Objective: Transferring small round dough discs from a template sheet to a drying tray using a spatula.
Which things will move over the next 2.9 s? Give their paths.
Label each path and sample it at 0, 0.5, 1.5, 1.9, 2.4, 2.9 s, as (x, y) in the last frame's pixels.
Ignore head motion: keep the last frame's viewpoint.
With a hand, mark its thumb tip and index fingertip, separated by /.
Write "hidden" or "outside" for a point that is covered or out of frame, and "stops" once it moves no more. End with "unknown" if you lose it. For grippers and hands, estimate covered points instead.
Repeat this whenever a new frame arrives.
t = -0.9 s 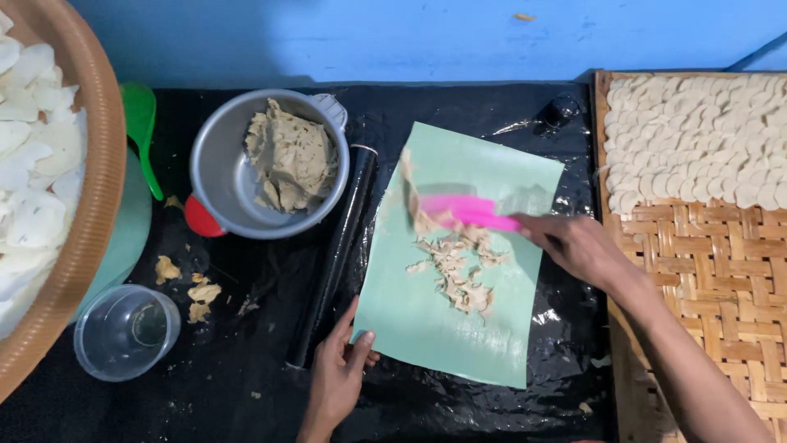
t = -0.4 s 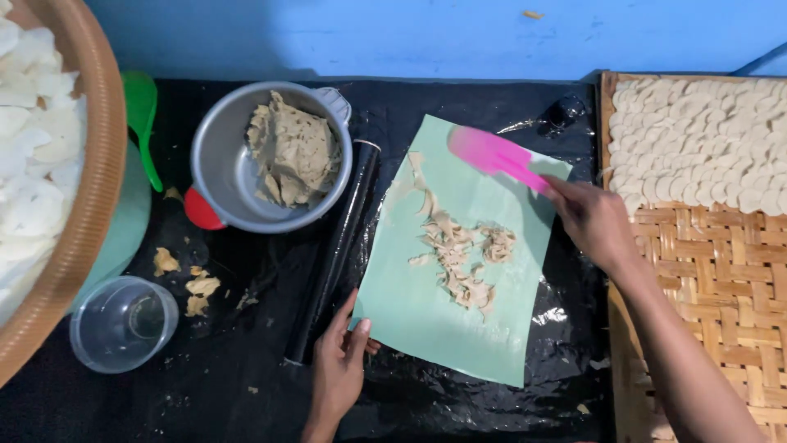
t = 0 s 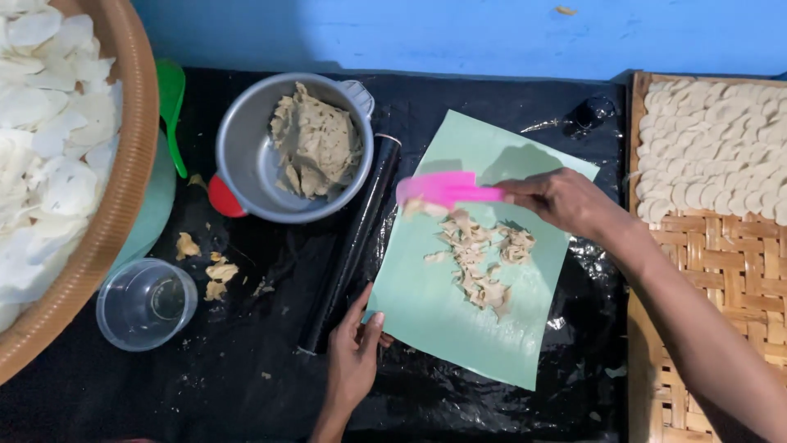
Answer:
pink plastic spatula: (453, 190) (540, 264) (521, 311) (535, 336) (510, 315) (533, 325)
pile of beige dough scraps: (477, 255) (489, 271) (473, 286) (471, 287) (473, 283) (483, 282)
light green plastic sheet: (477, 246) (483, 249) (485, 245) (482, 242) (492, 240) (493, 238)
left hand: (383, 311)/(373, 284) (383, 310)/(373, 284) (382, 314)/(374, 286) (384, 313)/(373, 287) (397, 320)/(384, 290) (404, 324)/(388, 290)
right hand: (512, 197)/(497, 184) (612, 293)/(593, 269) (577, 403)/(555, 346) (556, 414)/(563, 388) (534, 415)/(536, 365) (534, 415)/(546, 377)

